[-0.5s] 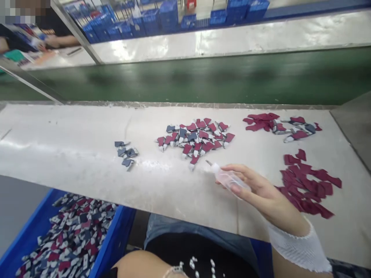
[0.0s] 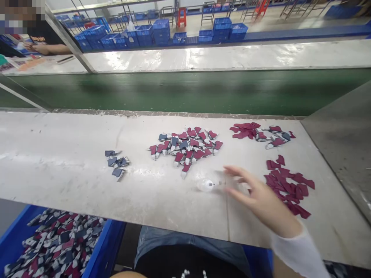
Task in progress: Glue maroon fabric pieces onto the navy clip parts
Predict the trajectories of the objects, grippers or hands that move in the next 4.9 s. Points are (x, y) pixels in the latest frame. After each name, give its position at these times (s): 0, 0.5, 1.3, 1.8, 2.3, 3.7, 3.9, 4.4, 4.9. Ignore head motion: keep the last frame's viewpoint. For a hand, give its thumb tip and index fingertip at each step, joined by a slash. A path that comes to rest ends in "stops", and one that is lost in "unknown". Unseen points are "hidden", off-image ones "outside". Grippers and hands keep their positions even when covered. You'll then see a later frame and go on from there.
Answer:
navy and grey clip part: hidden (218, 264) (195, 217) (196, 213) (197, 216) (200, 223) (198, 220) (200, 225) (200, 223)
maroon fabric piece: hidden (272, 183) (220, 223) (205, 227) (201, 219) (203, 228) (200, 224) (201, 232) (203, 229)
right hand: (231, 182)/(228, 170) (268, 182)/(261, 176) (222, 223)/(216, 221) (214, 222)/(210, 224) (207, 214)/(210, 218) (207, 218)/(203, 220) (208, 223)/(199, 218) (204, 224)/(203, 227) (210, 218)/(203, 228)

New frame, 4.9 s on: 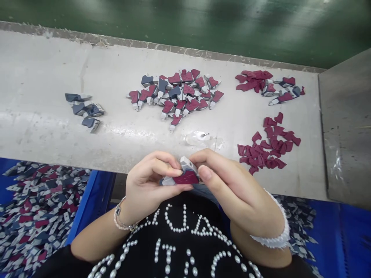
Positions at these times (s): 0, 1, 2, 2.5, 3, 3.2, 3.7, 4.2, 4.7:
translucent glue bottle: (197, 138) (197, 138) (197, 138) (197, 138) (215, 151) (227, 155) (260, 184) (256, 174) (259, 179)
navy and grey clip part: (183, 171) (181, 170) (178, 165) hidden hidden hidden (167, 94) stops
navy and grey clip part: (90, 122) (90, 122) (90, 122) (90, 122) (103, 130) (106, 134) (153, 144) (175, 154) (179, 164)
maroon fabric piece: (186, 178) (182, 175) hidden hidden hidden hidden (167, 93) stops
left hand: (190, 187)/(180, 178) (185, 183)/(177, 176) (180, 169)/(174, 168) (138, 89)/(133, 93) (109, 131)/(100, 118) (113, 135)/(110, 121) (147, 136)/(151, 135) (170, 141)/(177, 138) (191, 179)/(186, 147)
right hand: (196, 166)/(187, 176) (190, 177)/(183, 170) (182, 171)/(178, 165) (196, 149)/(197, 132) (217, 143)/(209, 136) (225, 171)/(213, 142) (245, 206)/(230, 162) (244, 194)/(224, 160) (221, 190)/(231, 166)

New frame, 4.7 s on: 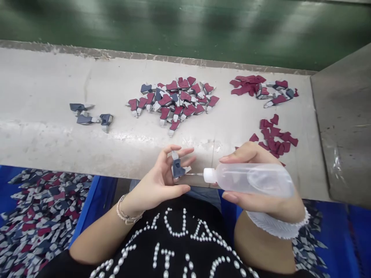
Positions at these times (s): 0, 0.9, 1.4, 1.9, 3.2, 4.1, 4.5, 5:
translucent glue bottle: (249, 179) (221, 191) (222, 185) (219, 195) (226, 198) (232, 191) (248, 165) (196, 142)
left hand: (189, 181)/(184, 151) (189, 182)/(180, 166) (191, 181)/(181, 166) (187, 182)/(179, 165) (187, 178)/(179, 163) (190, 180)/(177, 164) (193, 191)/(173, 167) (184, 175)/(172, 165)
right hand: (218, 191)/(226, 168) (186, 193)/(201, 178) (191, 187)/(207, 179) (187, 197)/(203, 188) (193, 197)/(210, 192) (197, 193)/(212, 183) (216, 183)/(222, 146) (190, 148)/(188, 133)

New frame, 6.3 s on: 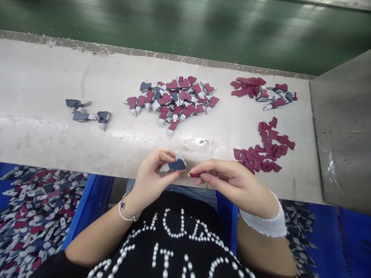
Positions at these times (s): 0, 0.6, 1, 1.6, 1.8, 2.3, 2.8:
navy and grey clip part: (176, 164) (180, 164) (182, 168) (180, 176) (180, 179) (179, 178) (178, 169)
maroon fabric piece: (196, 175) (182, 171) (186, 171) (184, 179) (184, 183) (182, 182) (178, 173)
left hand: (182, 169)/(173, 164) (183, 172)/(178, 165) (187, 177)/(185, 170) (185, 187)/(182, 178) (186, 189)/(184, 180) (182, 188)/(181, 180) (177, 180)/(174, 165)
right hand: (202, 175)/(192, 169) (187, 169)/(187, 171) (191, 167)/(193, 173) (188, 172)/(186, 176) (188, 176)/(187, 179) (184, 172)/(190, 181) (184, 175)/(180, 175)

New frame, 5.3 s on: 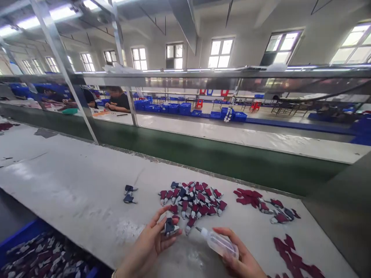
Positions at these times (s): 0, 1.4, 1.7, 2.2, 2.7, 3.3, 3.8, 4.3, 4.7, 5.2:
translucent glue bottle: (220, 244) (229, 264) (229, 264) (229, 267) (233, 269) (230, 267) outside outside (234, 277) outside
navy and grey clip part: (170, 226) (195, 239) (196, 240) (197, 242) (197, 243) stops
left hand: (170, 216)/(170, 208) (205, 273)/(198, 240) (206, 275)/(199, 242) outside/(199, 245) outside/(199, 246) (206, 277)/(199, 247) (201, 277)/(197, 245) (200, 277)/(197, 243) stops
right hand: (225, 250)/(215, 233) (208, 264)/(214, 247) (207, 262)/(214, 246) (206, 262)/(213, 248) (208, 265)/(216, 254) (206, 262)/(215, 256) (206, 275)/(214, 267) (207, 274)/(215, 266) (206, 269)/(214, 258) (205, 273)/(214, 261)

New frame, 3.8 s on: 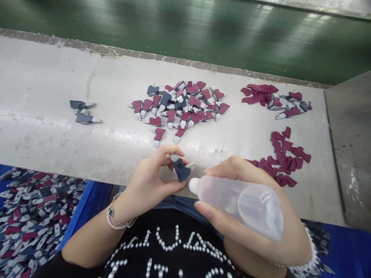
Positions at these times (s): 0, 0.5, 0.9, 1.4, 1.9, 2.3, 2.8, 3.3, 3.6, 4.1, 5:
translucent glue bottle: (238, 203) (239, 202) (240, 197) (238, 198) (242, 204) (244, 193) (247, 190) (287, 197) (237, 151) (202, 141) (202, 141)
navy and grey clip part: (181, 168) (182, 170) (182, 169) (181, 168) (178, 166) (178, 165) (178, 166) (176, 168) (166, 176) (163, 169) (176, 170)
left hand: (189, 181)/(184, 158) (187, 180)/(184, 157) (186, 180)/(185, 158) (185, 179)/(183, 158) (188, 175)/(181, 154) (187, 173)/(180, 153) (189, 177)/(179, 154) (191, 184)/(175, 158) (187, 195)/(161, 165) (182, 187)/(163, 164) (188, 179)/(178, 167)
right hand: (197, 200)/(211, 193) (198, 199)/(213, 192) (197, 195)/(212, 183) (196, 199)/(212, 187) (197, 202)/(212, 189) (201, 189)/(218, 183) (201, 187)/(220, 178) (220, 199)/(239, 174) (231, 165)/(236, 139) (210, 151)/(217, 128) (256, 162)/(258, 165)

